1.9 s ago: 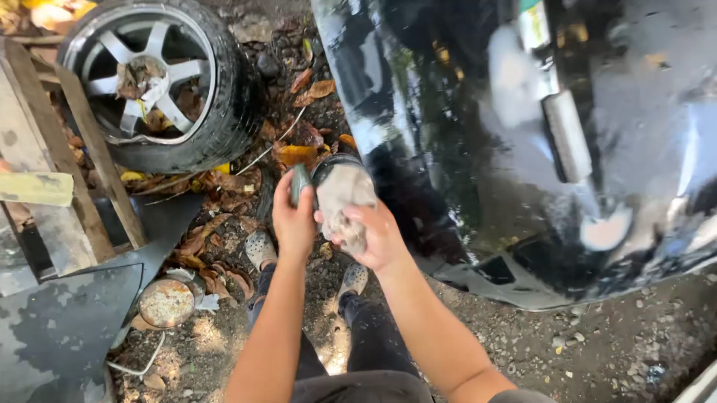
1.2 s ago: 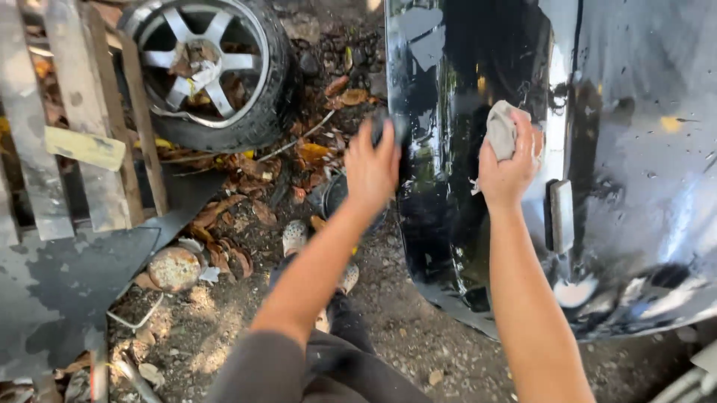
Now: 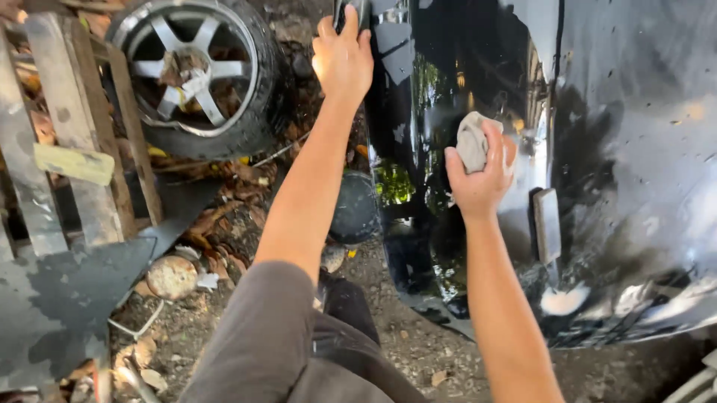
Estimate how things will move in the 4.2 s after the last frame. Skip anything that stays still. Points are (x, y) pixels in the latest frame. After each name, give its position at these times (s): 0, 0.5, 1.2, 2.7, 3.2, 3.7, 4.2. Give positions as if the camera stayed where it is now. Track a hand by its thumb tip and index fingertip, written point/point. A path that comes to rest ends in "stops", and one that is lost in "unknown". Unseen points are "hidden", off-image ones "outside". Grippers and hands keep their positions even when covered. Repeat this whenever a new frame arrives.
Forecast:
crumpled beige wet rag: (476, 142) (470, 121) outside outside outside outside (532, 155)
small dark grey sandpaper block: (352, 16) outside outside outside outside outside outside
left hand: (364, 46)/(350, 19) outside outside outside outside outside outside
right hand: (452, 150)/(487, 125) (443, 122)/(472, 106) outside outside outside outside (539, 146)/(558, 151)

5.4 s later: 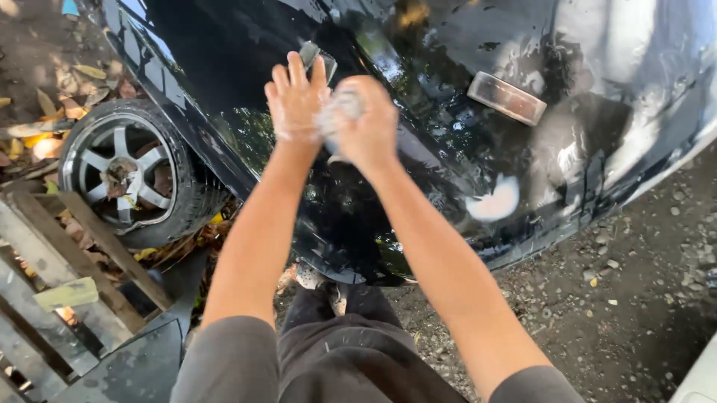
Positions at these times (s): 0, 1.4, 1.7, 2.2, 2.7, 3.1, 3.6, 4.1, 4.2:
crumpled beige wet rag: (342, 114) (437, 140) (437, 138) (432, 138) (431, 134) (430, 137) (434, 137) stops
small dark grey sandpaper block: (317, 63) (347, 93) (349, 88) (366, 152) (268, 86) (299, 106) (361, 173) (316, 91) (390, 149)
left hand: (338, 102)/(334, 78) (368, 135)/(368, 102) (366, 128)/(366, 96) (329, 120)/(325, 92) (313, 134)/(304, 105) (322, 134)/(311, 110) (358, 171)/(350, 150) (345, 140)/(338, 116) (379, 157)/(383, 129)
right hand: (344, 110)/(348, 90) (427, 142)/(433, 123) (427, 141)/(433, 123) (424, 139)/(428, 121) (422, 139)/(428, 122) (422, 136)/(429, 118) (426, 136)/(433, 118) stops

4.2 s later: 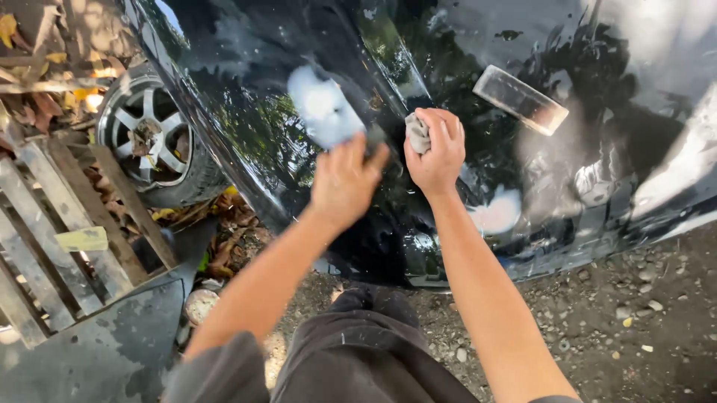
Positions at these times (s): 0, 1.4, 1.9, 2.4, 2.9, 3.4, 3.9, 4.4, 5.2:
crumpled beige wet rag: (419, 133) (422, 137) (436, 120) (421, 120) (500, 136) (493, 176) (551, 172) (579, 193) (564, 178)
small dark grey sandpaper block: (367, 143) (284, 53) (275, 71) (306, 145) (377, 162) (401, 194) (495, 221) (436, 232) (530, 219)
left hand: (355, 151)/(362, 121) (312, 86)/(301, 74) (293, 98)/(278, 65) (322, 171)/(311, 144) (365, 175)/(363, 146) (434, 210)/(420, 191) (491, 229)/(481, 213) (467, 231)/(452, 228) (486, 235)/(468, 236)
right hand: (411, 133)/(419, 114) (414, 134)/(424, 118) (372, 140)/(402, 100) (377, 163)/(373, 129) (468, 163)/(479, 137) (504, 160)/(490, 154) (559, 177)/(557, 159) (570, 221)/(569, 203) (562, 202)/(559, 180)

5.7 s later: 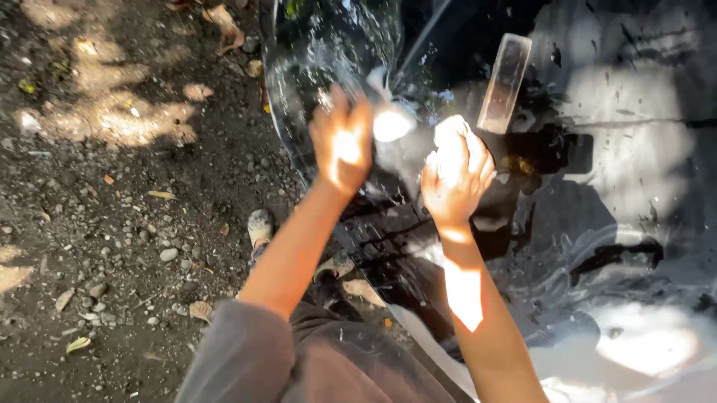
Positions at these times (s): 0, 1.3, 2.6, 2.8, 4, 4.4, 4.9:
crumpled beige wet rag: (453, 138) (459, 133) (452, 156) (454, 149) (470, 155) stops
small dark grey sandpaper block: (350, 98) (369, 72) (413, 144) (425, 80) (355, 85) (370, 113) (351, 113)
left hand: (356, 119)/(360, 96) (378, 81)/(386, 51) (418, 107)/(430, 79) (420, 122)/(433, 96) (375, 133)/(378, 112) (375, 126)/(369, 111) (359, 112)/(352, 84)
right hand: (430, 157)/(454, 130) (438, 153)/(467, 122) (452, 168)/(463, 143) (455, 165)/(467, 145) (474, 170)/(489, 150) (468, 170)/(481, 146) (464, 169)/(477, 150)

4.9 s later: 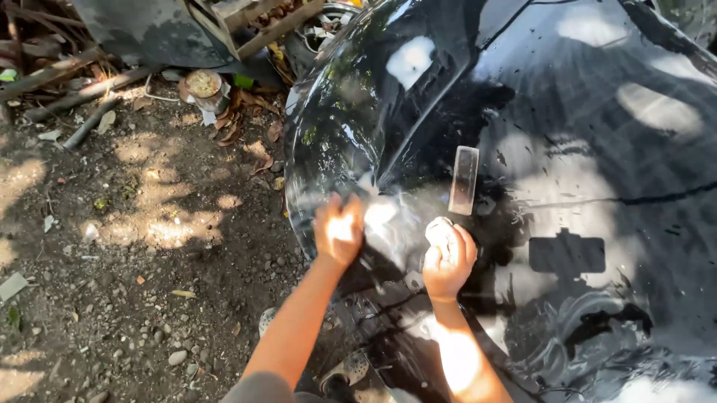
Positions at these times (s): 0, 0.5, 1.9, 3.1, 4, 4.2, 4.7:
crumpled beige wet rag: (441, 235) (441, 233) (438, 232) (434, 230) (432, 226) (432, 230) (426, 236)
small dark grey sandpaper block: (347, 204) (371, 210) (368, 255) (278, 164) (288, 181) (277, 162) (326, 293)
left hand: (354, 203)/(347, 183) (362, 213)/(361, 198) (367, 253)/(366, 241) (286, 181)/(277, 166) (289, 194)/(283, 174) (285, 179)/(278, 164) (309, 268)/(312, 265)
right hand: (441, 244)/(448, 228) (439, 240)/(445, 224) (433, 244)/(437, 228) (433, 236)/(435, 225) (433, 232)/(436, 219) (434, 238)/(436, 224) (411, 241)/(421, 227)

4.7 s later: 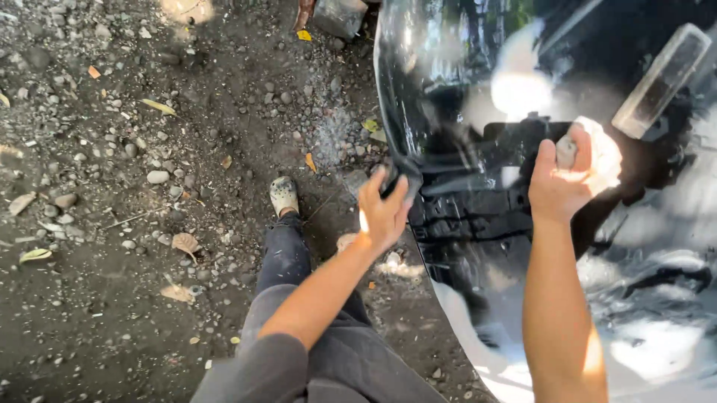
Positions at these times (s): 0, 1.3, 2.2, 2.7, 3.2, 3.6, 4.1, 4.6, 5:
crumpled beige wet rag: (575, 151) (511, 250) (600, 243) (544, 289) (530, 309) (542, 312) (548, 315) stops
small dark grey sandpaper block: (401, 179) (459, 236) (502, 291) (459, 294) (470, 352) (456, 320) (473, 311) (474, 331) (452, 302)
left hand: (387, 142)/(388, 137) (468, 255)/(461, 237) (524, 281)/(554, 287) (508, 284)/(528, 292) (507, 296)/(516, 299) (517, 297)/(541, 312) (523, 302)/(548, 316) (521, 301)/(545, 314) (513, 304)/(550, 321)
right hand: (546, 150)/(573, 136) (530, 247)/(536, 236) (476, 288)/(519, 309) (449, 297)/(462, 325) (456, 324)/(462, 347) (453, 317)/(464, 341) (465, 300)/(480, 319) (464, 312)/(474, 334) (449, 299)/(460, 325)

